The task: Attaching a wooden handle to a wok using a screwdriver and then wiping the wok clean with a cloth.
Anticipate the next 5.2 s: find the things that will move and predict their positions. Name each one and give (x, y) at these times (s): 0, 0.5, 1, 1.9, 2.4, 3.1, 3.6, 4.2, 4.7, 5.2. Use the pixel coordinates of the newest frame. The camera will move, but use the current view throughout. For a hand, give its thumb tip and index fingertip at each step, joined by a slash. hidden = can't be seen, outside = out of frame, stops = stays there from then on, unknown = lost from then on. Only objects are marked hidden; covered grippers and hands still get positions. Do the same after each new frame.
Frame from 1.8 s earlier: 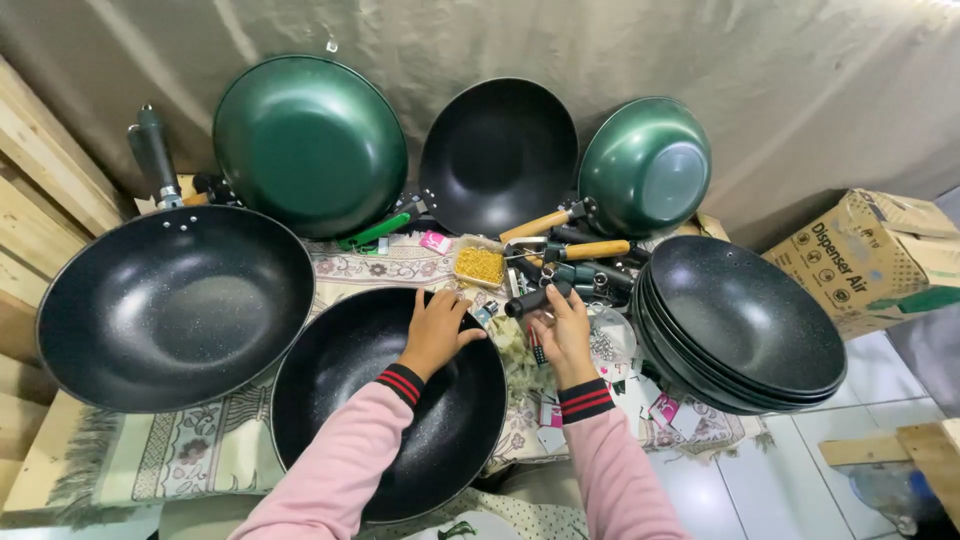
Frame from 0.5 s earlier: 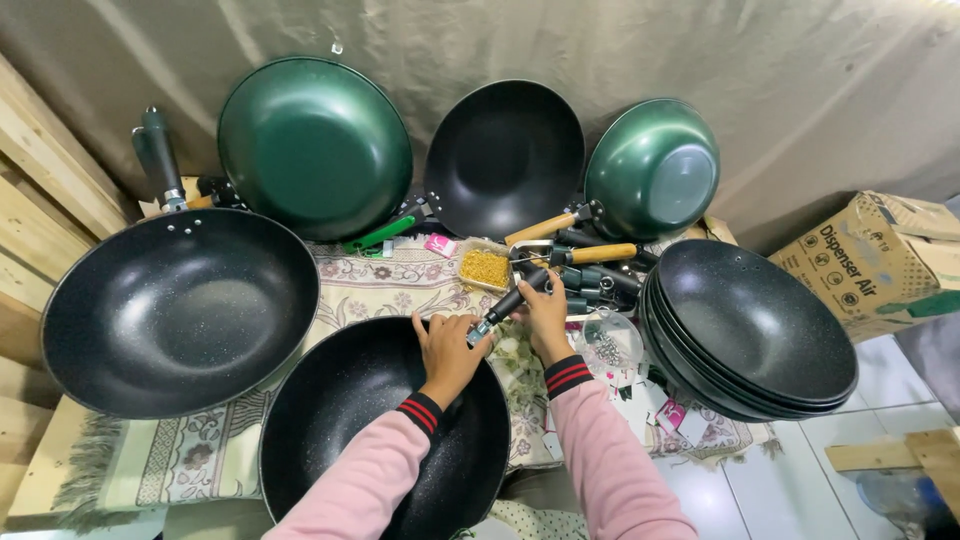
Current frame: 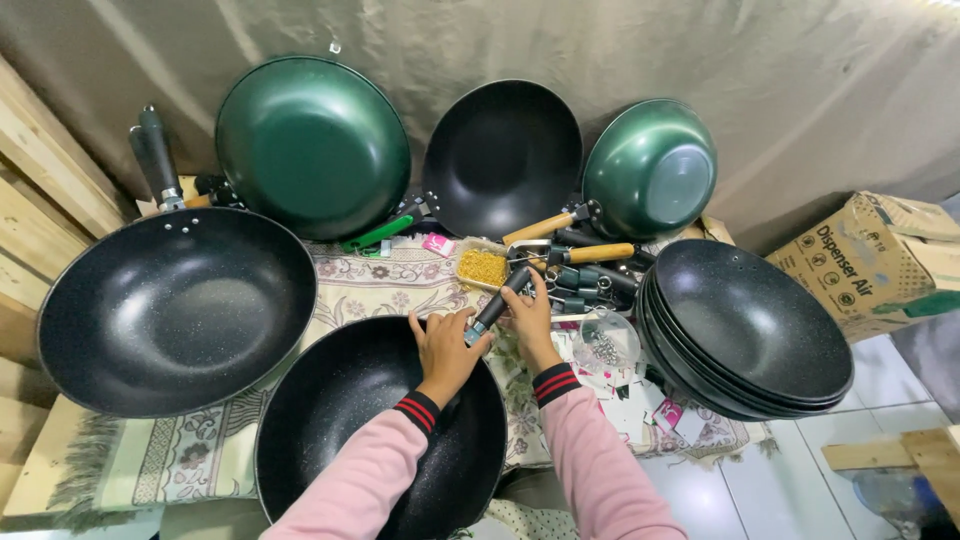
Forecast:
black speckled wok: (381, 435) (370, 434) (372, 436) (372, 436) (372, 436) (372, 436) (372, 436) (373, 438) (354, 461) (337, 467)
black wok handle grip: (502, 299) (487, 289) (487, 285) (487, 285) (487, 285) (487, 285) (487, 285) (485, 290) (478, 310) (481, 324)
green handle end cap with long eye bolt: (578, 279) (578, 279) (578, 279) (582, 283) (493, 323) (477, 325) (496, 333) (559, 327) (585, 295) (573, 256)
left hand: (489, 336)/(471, 315) (479, 320)/(459, 315) (532, 339)/(538, 323) (531, 345)/(534, 327) (471, 299)/(473, 306) (430, 313)/(433, 318) (485, 330)/(483, 326) (488, 324)/(462, 289) (475, 334)/(454, 336) (471, 350)/(450, 353)
right hand: (502, 288)/(529, 269) (504, 294)/(520, 273) (570, 310)/(575, 299) (582, 299)/(588, 277) (487, 351)/(488, 302) (500, 317)/(499, 307) (510, 307)/(504, 303) (590, 312)/(571, 308) (621, 280)/(602, 277) (605, 242)/(588, 241)

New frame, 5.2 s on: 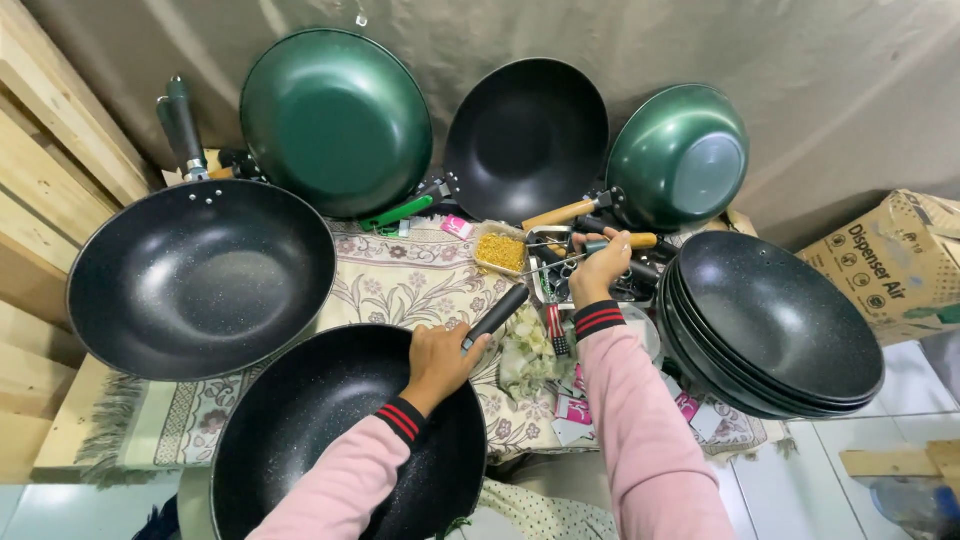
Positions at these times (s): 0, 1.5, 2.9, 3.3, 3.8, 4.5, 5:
black speckled wok: (350, 447) (330, 456) stops
green handle end cap with long eye bolt: (595, 247) (521, 290) stops
right hand: (629, 234)/(611, 233) (543, 257)/(527, 257) (522, 266)/(527, 253) (539, 260)/(525, 262) (538, 262)/(521, 263) (527, 263)/(520, 261) (540, 262)/(525, 267)

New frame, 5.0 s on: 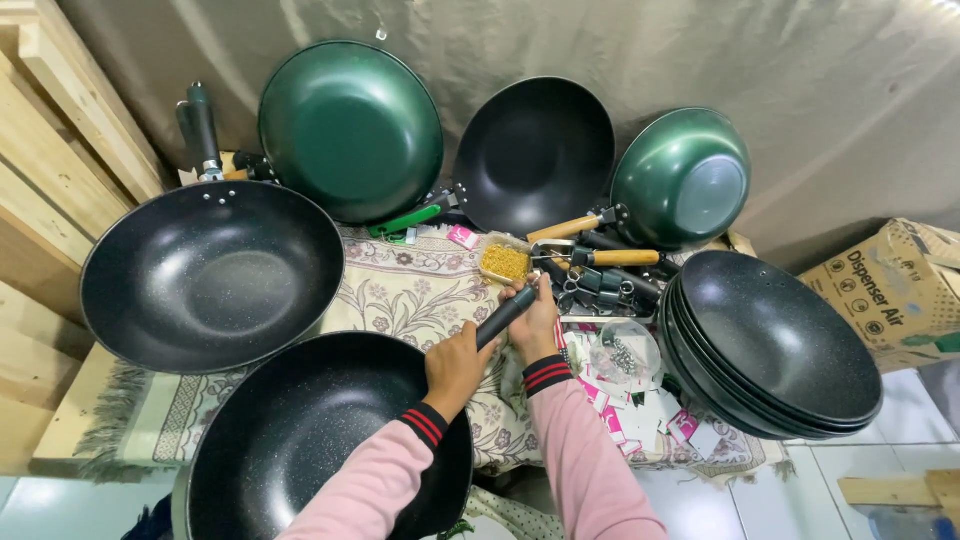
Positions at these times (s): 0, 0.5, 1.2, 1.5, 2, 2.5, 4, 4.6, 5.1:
right hand: (544, 272)/(529, 276) (545, 273)/(531, 277) (546, 272)/(531, 269) (545, 279)/(526, 264) (548, 278)/(529, 272) (550, 278)/(533, 280) (534, 276)/(528, 272) (550, 280)/(529, 277) (522, 274)/(524, 274)

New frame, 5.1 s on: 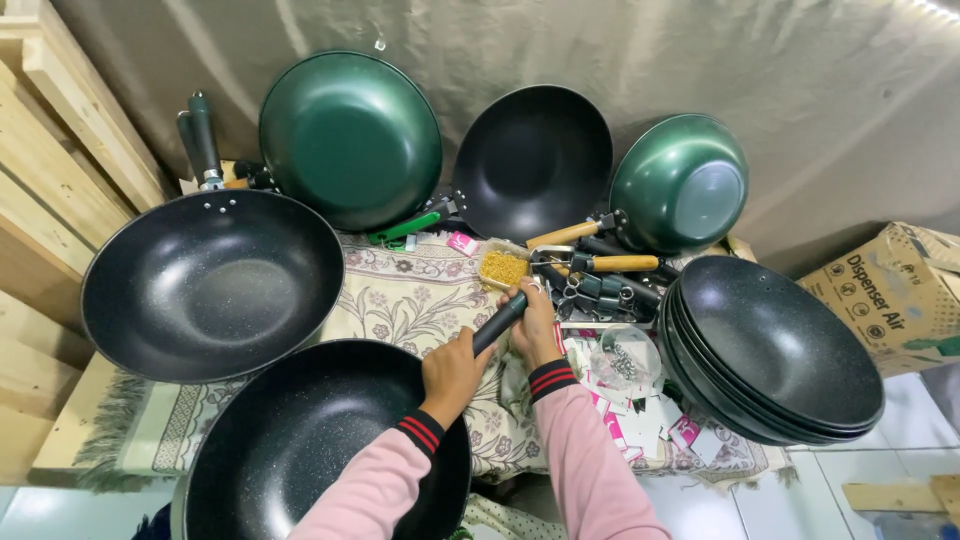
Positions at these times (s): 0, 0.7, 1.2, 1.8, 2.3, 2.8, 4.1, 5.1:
right hand: (521, 280)/(523, 280) (544, 286)/(529, 274) (543, 284)/(526, 272) (533, 279)/(525, 289) (548, 282)/(527, 295) (544, 285)/(521, 278) (546, 287)/(523, 281) (521, 280)/(528, 294)

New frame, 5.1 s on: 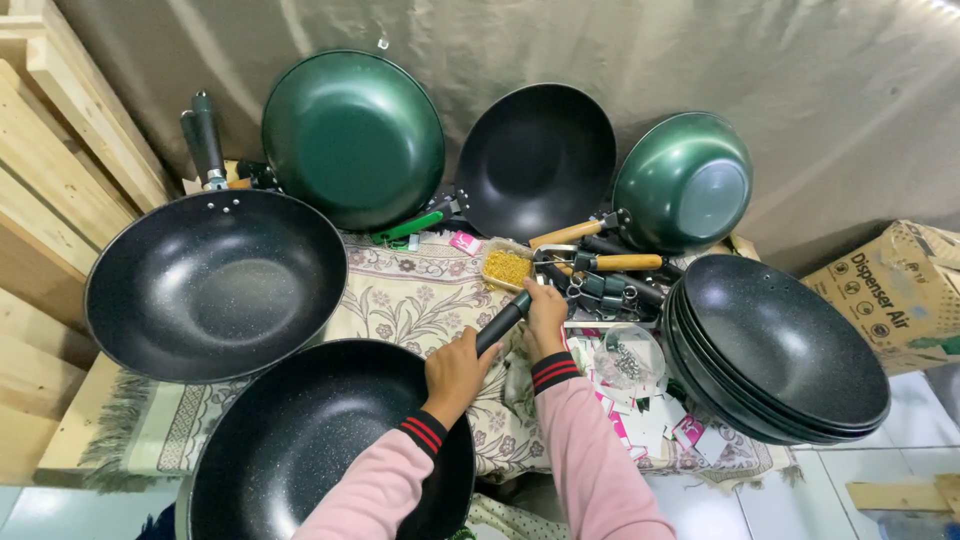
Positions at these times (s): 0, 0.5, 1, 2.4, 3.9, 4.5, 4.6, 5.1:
right hand: (525, 279)/(531, 292) (548, 279)/(524, 265) (547, 284)/(528, 278) (533, 285)/(542, 294) (556, 284)/(543, 299) (546, 283)/(525, 280) (547, 282)/(525, 281) (528, 281)/(537, 298)

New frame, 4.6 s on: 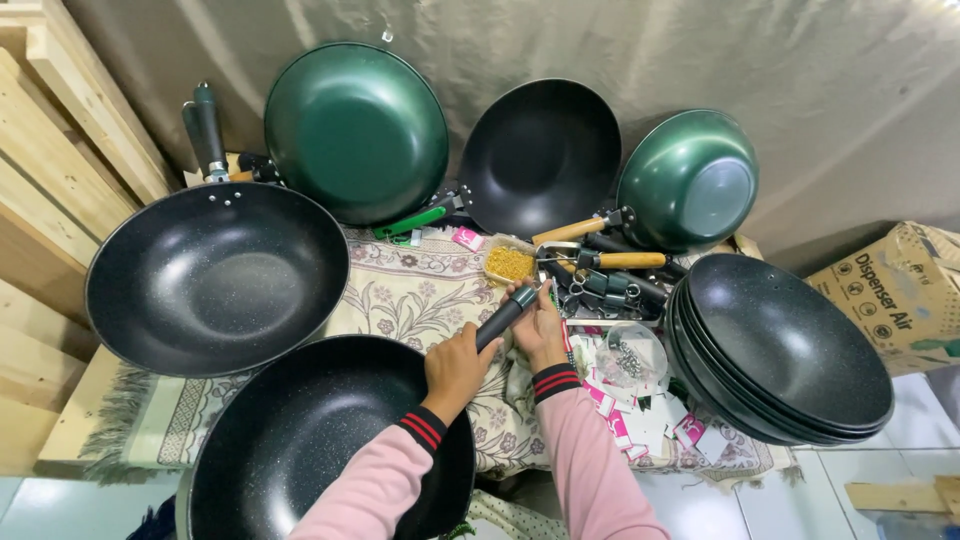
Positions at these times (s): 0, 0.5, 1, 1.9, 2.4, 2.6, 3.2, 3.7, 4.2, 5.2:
right hand: (549, 279)/(527, 278) (530, 277)/(539, 294) (545, 286)/(524, 277) (539, 280)/(537, 291) (536, 274)/(541, 287) (546, 280)/(530, 277) (546, 280)/(532, 287) stops

